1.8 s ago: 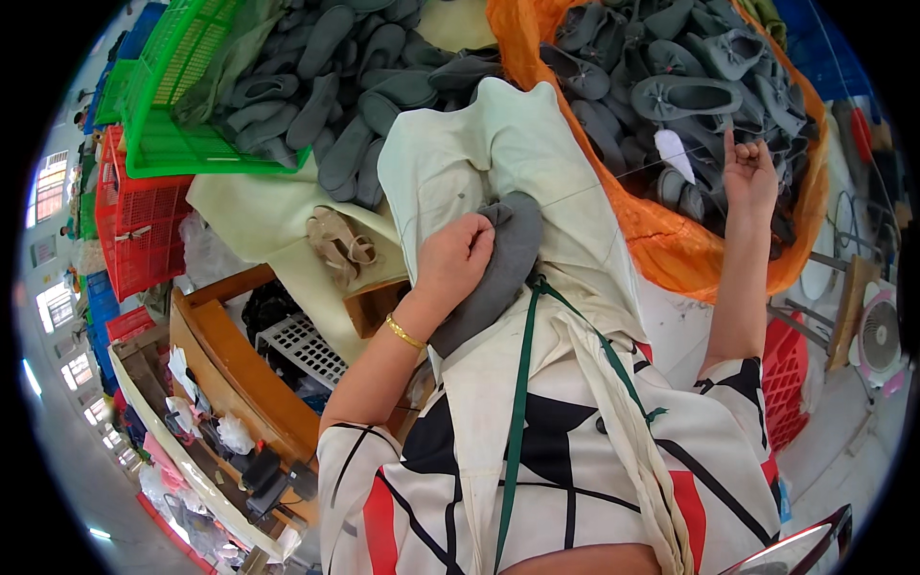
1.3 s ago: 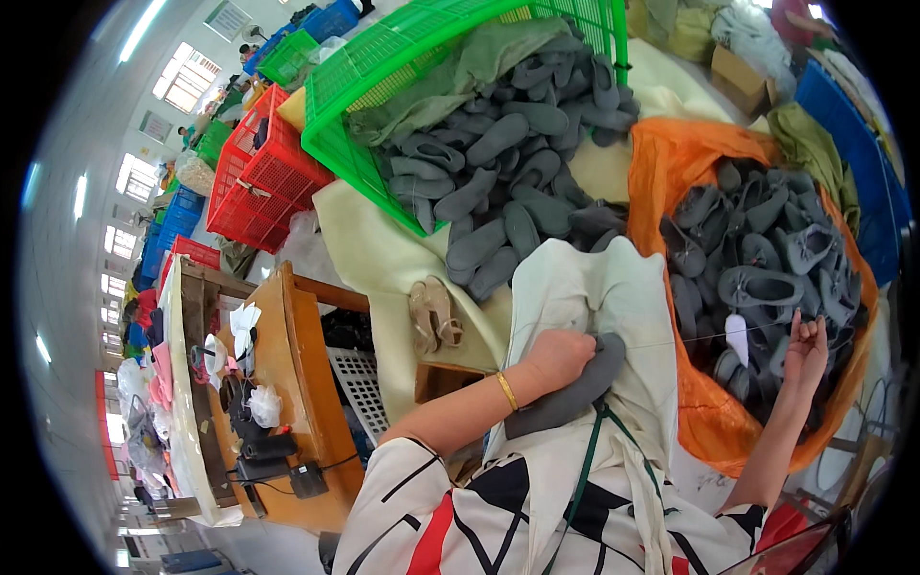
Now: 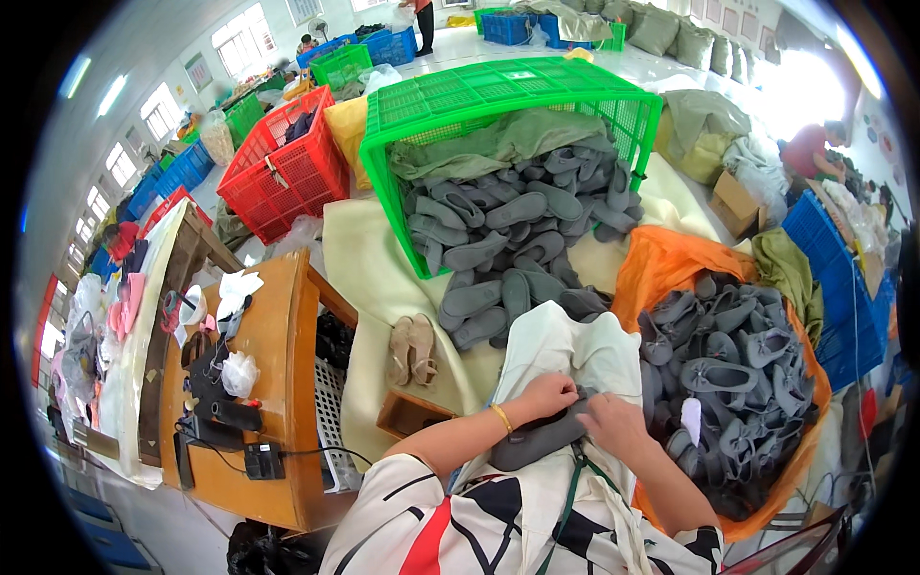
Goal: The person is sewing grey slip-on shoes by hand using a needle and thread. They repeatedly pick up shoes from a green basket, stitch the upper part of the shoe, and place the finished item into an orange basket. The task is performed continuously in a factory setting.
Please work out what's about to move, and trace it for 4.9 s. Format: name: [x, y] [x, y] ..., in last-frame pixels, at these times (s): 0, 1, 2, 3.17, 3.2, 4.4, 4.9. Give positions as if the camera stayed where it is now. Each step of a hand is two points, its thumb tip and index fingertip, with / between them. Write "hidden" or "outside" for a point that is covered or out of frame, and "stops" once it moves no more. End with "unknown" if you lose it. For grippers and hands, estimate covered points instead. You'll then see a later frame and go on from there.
grey slip-on shoe with bow: [546, 434] [548, 440] [530, 455] [540, 449] [540, 446] [536, 433] [529, 419]
left hand: [576, 397]/[569, 397] [576, 396]/[572, 397] [570, 394]/[567, 397] [574, 410]/[572, 413] [574, 410]/[571, 413] [562, 432]/[557, 430] [549, 436]/[555, 433]
right hand: [579, 421]/[591, 417] [593, 471]/[596, 458] [582, 407]/[592, 408] [603, 429]/[605, 428] [603, 429]/[605, 429] [777, 458]/[780, 451] [594, 407]/[596, 406]

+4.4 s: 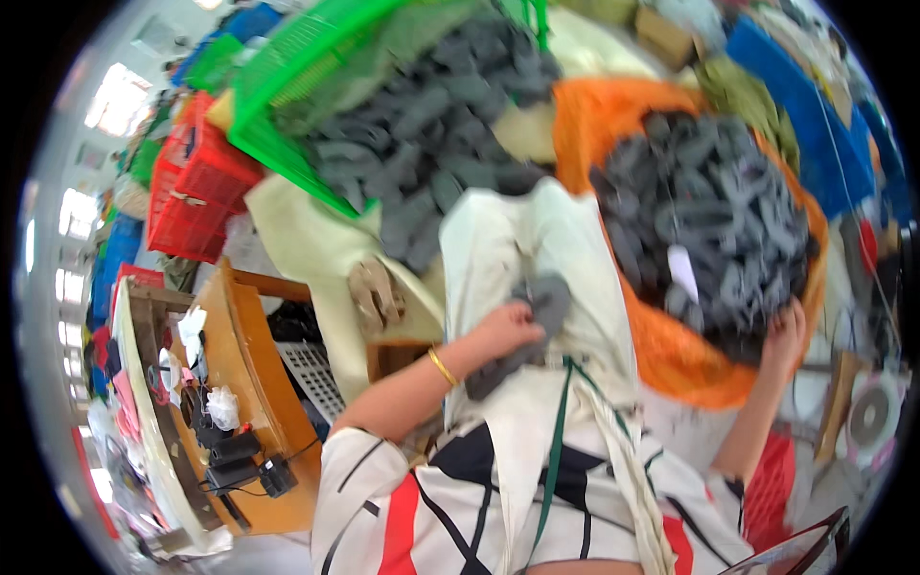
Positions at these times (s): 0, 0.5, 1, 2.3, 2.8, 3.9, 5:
grey slip-on shoe with bow: [520, 333] [502, 325] [495, 333] [630, 162] stops
small grey fabric bow: hidden hidden hidden hidden [524, 274] [531, 281] [508, 249]
sewing needle with thread: hidden hidden hidden [623, 244] [582, 260] hidden [549, 226]
left hand: [537, 332]/[532, 330] [517, 347]/[523, 341] [523, 337]/[526, 329] [514, 280]/[517, 276] [511, 273]/[513, 268] [532, 286]/[532, 278] [509, 258]/[513, 238]
right hand: [792, 310]/[793, 302] [556, 301]/[561, 296] [541, 303]/[545, 303] [632, 244]/[622, 249] [586, 264]/[582, 265] [538, 274]/[550, 273] [556, 233]/[550, 223]

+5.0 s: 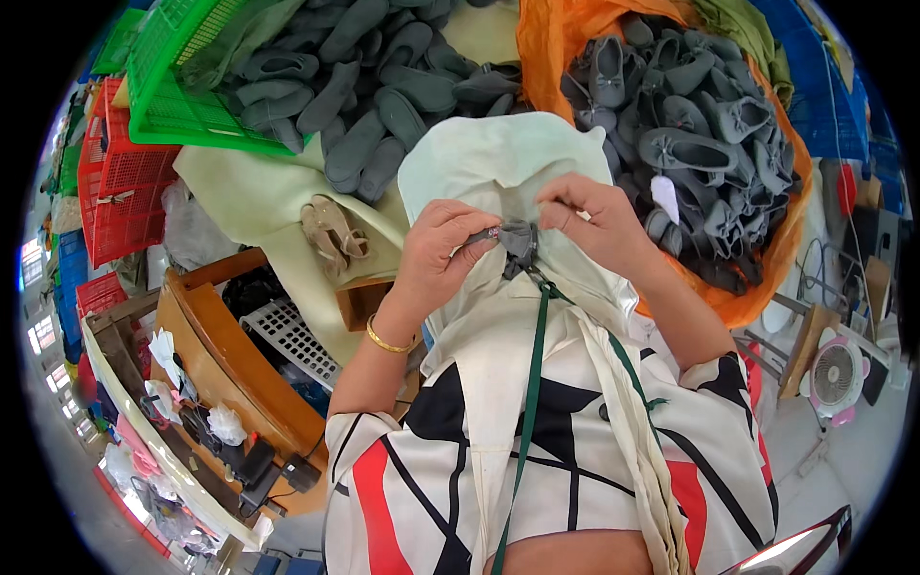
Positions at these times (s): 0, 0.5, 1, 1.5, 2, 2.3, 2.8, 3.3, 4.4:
small grey fabric bow: [489, 234] [504, 253] [501, 264] [505, 274] [511, 268] [502, 262] [489, 232] [501, 224] [555, 167]
sewing needle with thread: [538, 204] [512, 242] [509, 253] [514, 263] [515, 254] [506, 247] [684, 168] [592, 184] [570, 158]
left hand: [491, 242]/[495, 221] [494, 260]/[497, 238] [498, 273]/[501, 251] [508, 282]/[508, 262] [514, 276]/[516, 261] [509, 268]/[509, 254] [478, 242]/[480, 228] [513, 227]/[510, 219] [498, 97]/[497, 91]
right hand: [547, 214]/[538, 200] [534, 250]/[524, 244] [528, 257]/[519, 258] [525, 268]/[521, 271] [522, 261]/[512, 240] [519, 262]/[519, 256] [714, 153]/[720, 166] [595, 204]/[595, 184] [564, 177]/[569, 155]

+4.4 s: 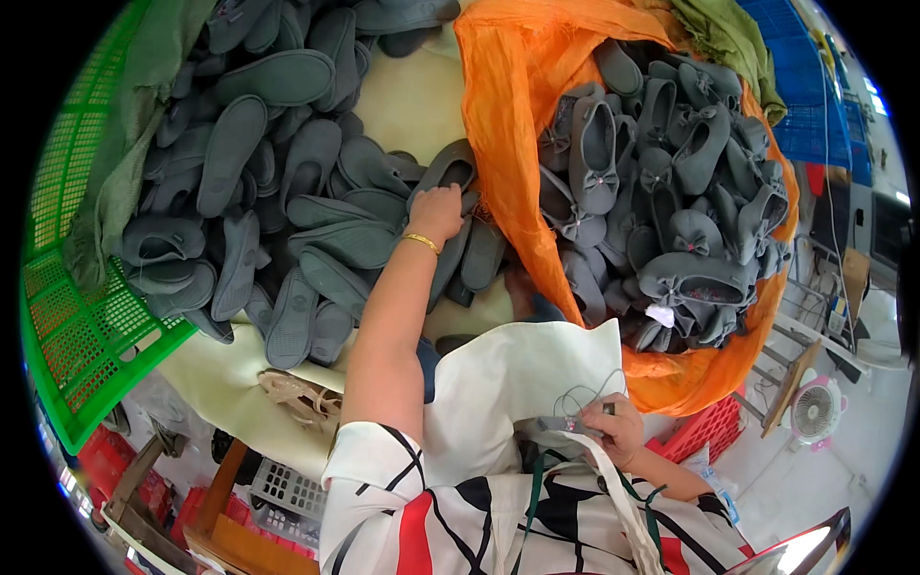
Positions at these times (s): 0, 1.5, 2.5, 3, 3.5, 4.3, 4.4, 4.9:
grey slip-on shoe: [443, 175] [404, 261] [469, 522] [473, 510] [478, 513] [467, 497] stops
small grey fabric bow: [565, 425] [551, 429] [505, 456] [506, 468] [480, 512] [482, 497] stops
sewing needle with thread: [582, 407] [569, 413] [540, 444] [526, 459] [503, 499] [496, 496] stops
left hand: [454, 214]/[451, 201] [401, 298]/[402, 279] [492, 530]/[481, 526] [487, 509]/[486, 507] [498, 513]/[491, 498] [475, 496]/[465, 480] stops
right hand: [574, 429]/[584, 418] [567, 430]/[570, 426] [527, 454]/[518, 451] [524, 469]/[518, 461] [501, 507]/[494, 496] [512, 500]/[505, 491] stops

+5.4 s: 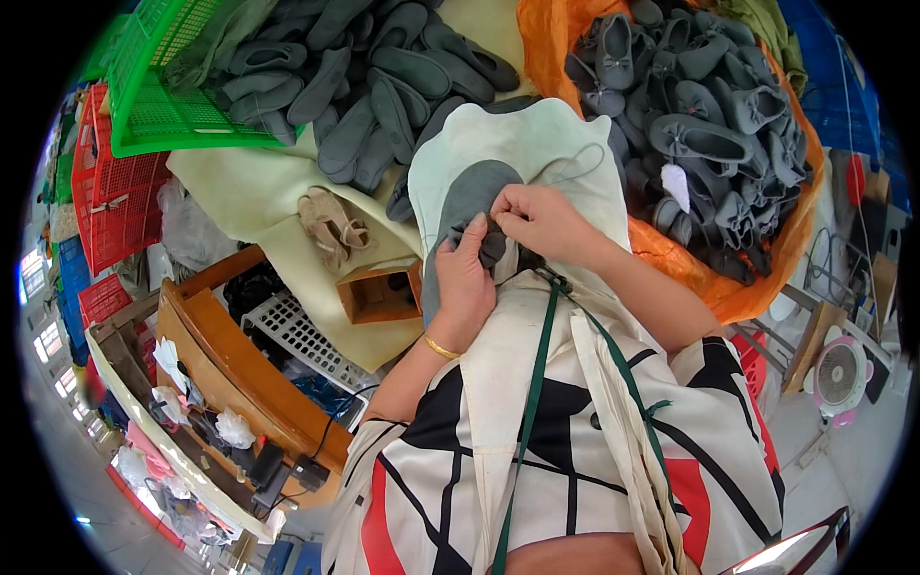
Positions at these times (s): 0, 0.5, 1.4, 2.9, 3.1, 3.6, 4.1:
grey slip-on shoe: [466, 230] [465, 228] [465, 231] [541, 227] [531, 231] [536, 229] [527, 225]
small grey fabric bow: [484, 237] [481, 235] hidden [532, 257] [528, 251] [524, 251] [518, 255]
sewing needle with thread: [492, 214] [491, 216] hidden [776, 202] [722, 166] [642, 190] [538, 252]
left hand: [477, 217]/[475, 215] [471, 213]/[469, 212] [484, 224]/[489, 213] [537, 271]/[533, 252] [522, 267]/[519, 252] [536, 269]/[528, 255] [511, 255]/[520, 258]
right hand: [505, 221]/[504, 219] [509, 222]/[501, 216] [488, 220]/[490, 216] [796, 198]/[792, 200] [721, 171]/[721, 170] [649, 192]/[644, 188] [552, 264]/[544, 256]

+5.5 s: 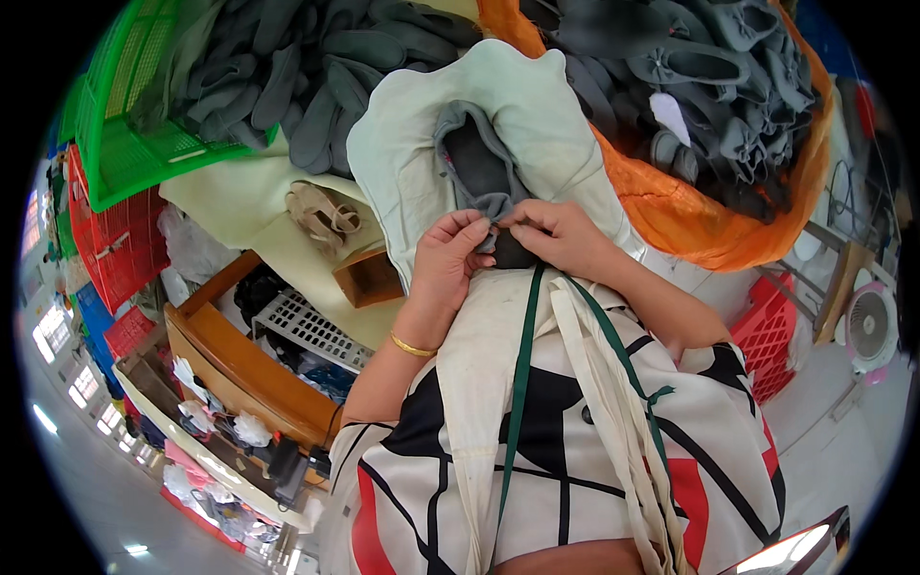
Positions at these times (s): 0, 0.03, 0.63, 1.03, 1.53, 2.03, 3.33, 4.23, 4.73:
grey slip-on shoe: [484, 180] [485, 180] [480, 177] [476, 176] [480, 183] [471, 199] [477, 201] stops
small grey fabric bow: [490, 230] [491, 230] [507, 218] [506, 217] [506, 226] [489, 241] [496, 258] stops
sewing needle with thread: [499, 223] [500, 223] [514, 225] [512, 222] [505, 174] [498, 214] [698, 124] [502, 246] [495, 245]
left hand: [478, 222]/[481, 218] [481, 223]/[483, 218] [501, 226]/[499, 221] [503, 226]/[500, 220] [504, 233]/[501, 227] [490, 250]/[485, 240] [487, 264]/[485, 253] [488, 267]/[484, 260] [486, 267]/[481, 261]
right hand: [518, 230]/[507, 226] [518, 232]/[508, 228] [515, 231]/[512, 231] [512, 229]/[506, 211] [518, 193]/[506, 180] [507, 217]/[504, 215] [735, 124]/[728, 117] [518, 247]/[512, 244] [507, 245]/[502, 241]

